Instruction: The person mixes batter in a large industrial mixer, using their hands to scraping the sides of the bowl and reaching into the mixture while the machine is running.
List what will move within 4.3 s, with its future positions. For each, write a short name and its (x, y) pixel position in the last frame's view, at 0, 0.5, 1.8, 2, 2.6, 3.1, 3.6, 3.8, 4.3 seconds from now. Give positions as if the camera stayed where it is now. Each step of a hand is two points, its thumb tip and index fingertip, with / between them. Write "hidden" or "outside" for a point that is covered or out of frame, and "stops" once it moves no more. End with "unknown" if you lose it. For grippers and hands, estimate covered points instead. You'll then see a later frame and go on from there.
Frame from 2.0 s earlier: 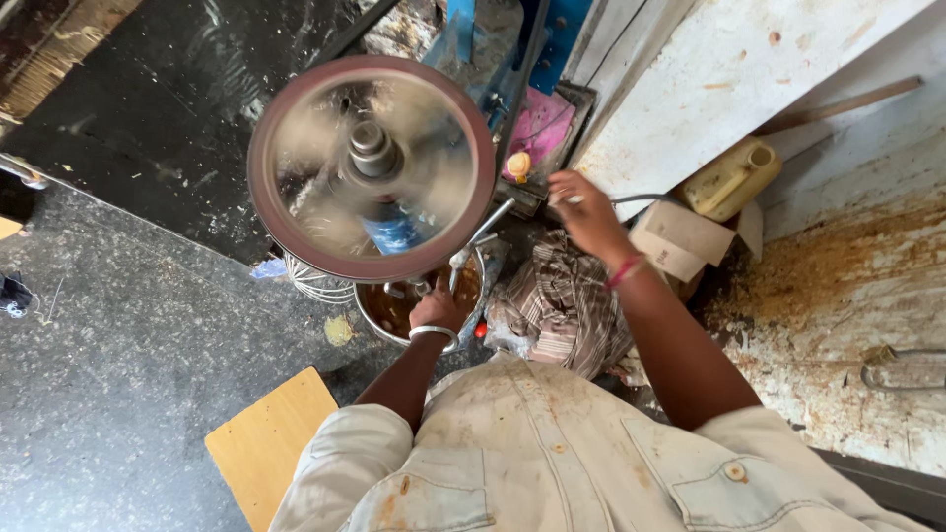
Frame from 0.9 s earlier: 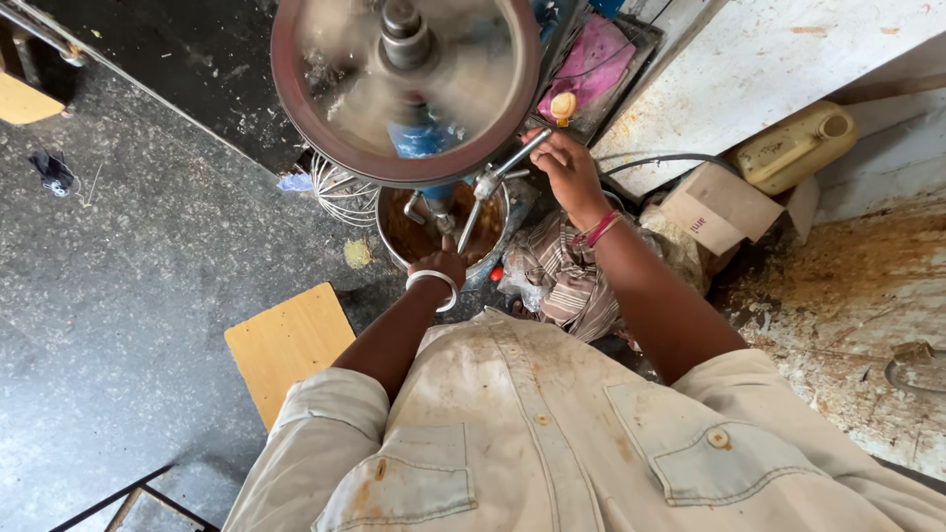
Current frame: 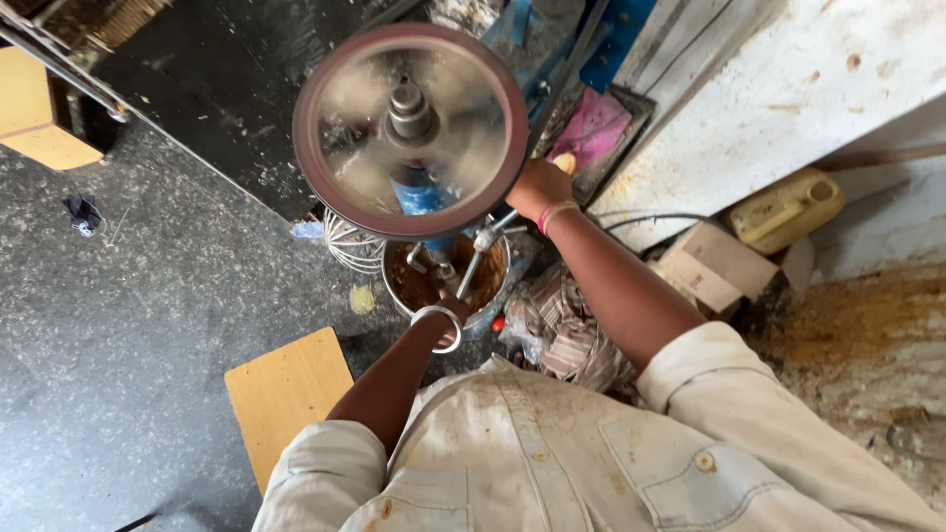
left hand: (463, 309)/(462, 309) (467, 311)/(452, 281) (468, 319)/(450, 285) (467, 320)/(451, 285) (471, 327)/(465, 293) (470, 323)/(457, 290) (474, 321)/(456, 287) (478, 322)/(455, 283) (485, 325)/(458, 281)
right hand: (504, 174)/(516, 179) (505, 178)/(523, 178) (510, 205)/(521, 207) (508, 200)/(518, 207) (504, 190)/(514, 207) stops

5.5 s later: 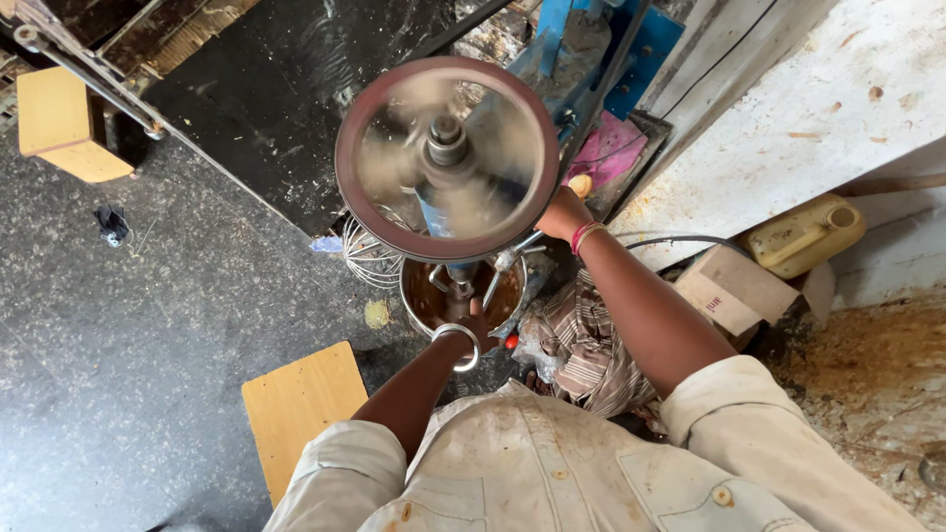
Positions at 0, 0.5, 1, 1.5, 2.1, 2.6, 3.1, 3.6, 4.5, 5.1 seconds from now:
left hand: (498, 342)/(476, 311) (497, 343)/(474, 304) (496, 343)/(471, 305) (476, 319)/(465, 306) (471, 313)/(460, 312) (469, 327)/(465, 323) (467, 323)/(459, 324) (468, 321)/(455, 328) (462, 322)/(446, 334) (486, 293)/(467, 300)
right hand: (535, 213)/(535, 208) (532, 207)/(534, 204) (529, 207)/(534, 204) (522, 190)/(524, 194) (538, 193)/(539, 193) (532, 199)/(535, 197) (531, 203)/(534, 202) (518, 202)/(530, 202) (516, 193)/(527, 195) (536, 197)/(547, 203)

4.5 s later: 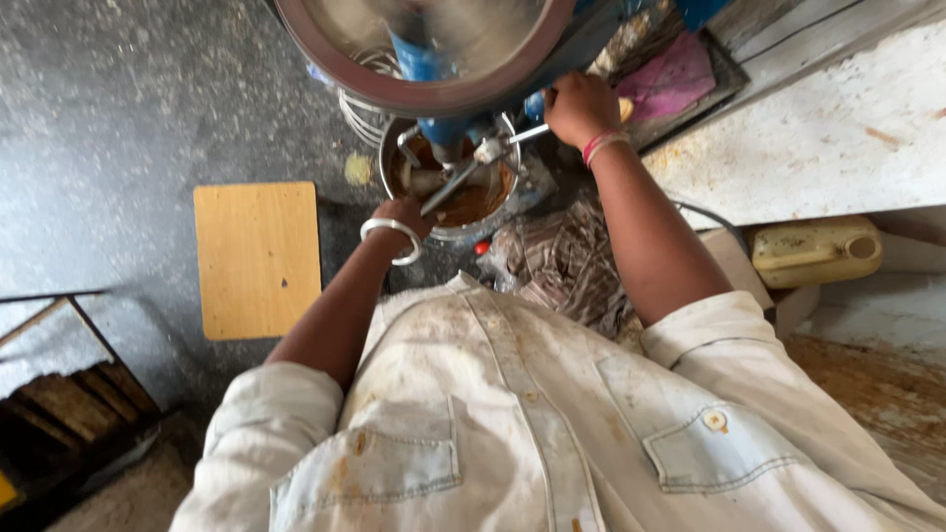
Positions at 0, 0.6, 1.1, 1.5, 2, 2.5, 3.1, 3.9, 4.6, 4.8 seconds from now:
steel mixer lever handle: (489, 149) (495, 156) (519, 148) (514, 145) (516, 139) (504, 128) (492, 176) (499, 150) (484, 150) (481, 145)
left hand: (437, 215)/(417, 222) (471, 189)/(447, 190) (515, 203)/(502, 195) (508, 200)/(490, 184) (517, 169)/(513, 159) (497, 141)/(489, 142) (489, 204)/(480, 194) (459, 197)/(461, 159) (459, 205)/(441, 198) (456, 194)/(439, 191)
right hand: (545, 89)/(556, 98) (565, 108)/(573, 120) (573, 102)/(576, 99) (559, 102)/(572, 103) (506, 168)/(511, 132) (518, 134)/(519, 128) (513, 163)/(525, 161) (528, 146)/(531, 140) (539, 137)/(539, 129) (542, 135)/(544, 125)

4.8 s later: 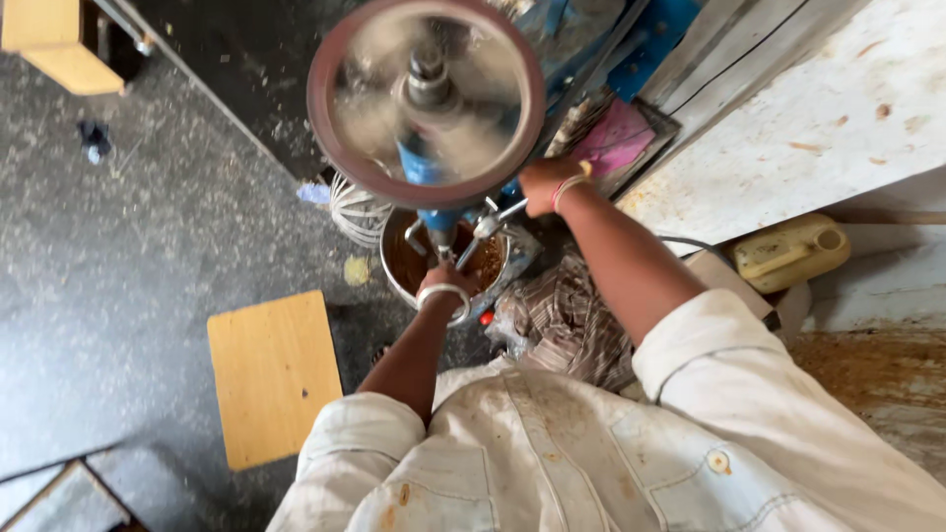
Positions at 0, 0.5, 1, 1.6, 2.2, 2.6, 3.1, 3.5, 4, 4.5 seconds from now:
steel mixer lever handle: (486, 226) (483, 230) (483, 230) (488, 228) (497, 221) (490, 223) (489, 227) (492, 235) (514, 224) (519, 222)
left hand: (474, 273)/(457, 274) (481, 276)/(451, 275) (478, 270)/(456, 261) (468, 271)/(449, 266) (476, 269)/(460, 272) (478, 283)/(471, 279) (485, 272)/(469, 275) (503, 276)/(466, 238) (517, 255)/(508, 219) (521, 247)/(522, 235)

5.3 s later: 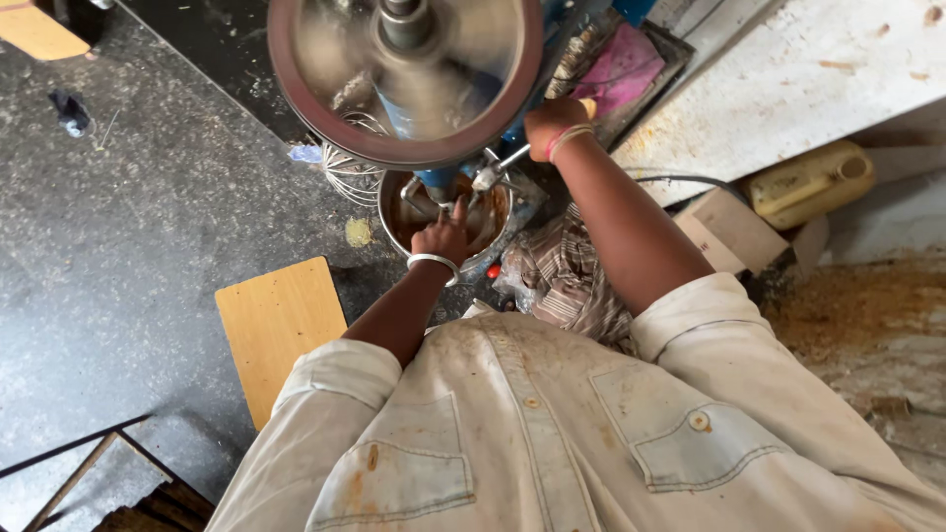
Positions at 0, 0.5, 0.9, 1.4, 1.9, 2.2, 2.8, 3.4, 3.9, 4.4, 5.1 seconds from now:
steel mixer lever handle: (486, 177) (490, 177) (481, 181) (487, 181) (511, 171) (513, 169) (513, 162) (526, 160) (522, 166) (487, 193) (482, 191)
left hand: (461, 232)/(457, 195) (478, 241)/(454, 199) (466, 242)/(456, 239) (482, 224)/(453, 198) (510, 207)/(505, 203) (516, 198)/(515, 193) (523, 187)/(526, 182) (535, 182)/(529, 174) (551, 167)/(539, 158) (462, 260)/(446, 233) (479, 270)/(475, 223)
right hand: (545, 145)/(544, 136) (531, 153)/(528, 142) (525, 133)/(520, 135) (550, 150)/(534, 133) (556, 155)/(538, 147) (551, 160)/(538, 152) (509, 167)/(512, 149) (498, 272)/(506, 241) (487, 197)/(500, 170) (463, 192)/(470, 179) (458, 196)/(463, 201)

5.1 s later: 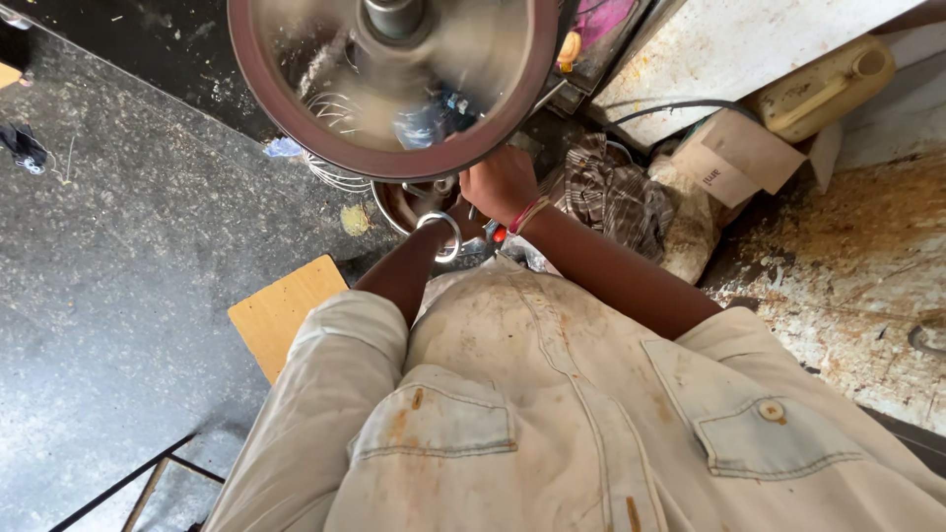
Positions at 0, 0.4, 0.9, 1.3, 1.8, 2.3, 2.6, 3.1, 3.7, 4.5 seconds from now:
steel mixer lever handle: (488, 152) (480, 158) (489, 142) (487, 141) (487, 142) (489, 145) (487, 149) (488, 152) (508, 157) (520, 128)
left hand: (490, 238)/(475, 190) (473, 224)/(464, 202) (450, 266)/(449, 267) (435, 220)/(444, 232) (467, 225)/(466, 236) (481, 219)/(464, 207) (489, 205)/(459, 167) (492, 206)/(467, 162) (514, 202)/(495, 158) (531, 165)/(523, 148)
right hand: (462, 162)/(469, 166) (480, 110)/(477, 111) (523, 35)/(531, 32) (523, 47)/(525, 50) (528, 34)/(533, 28) (535, 39)/(542, 31) (535, 49)/(544, 32) (535, 49)/(539, 35) (531, 55)/(540, 48) (529, 73)/(528, 87)

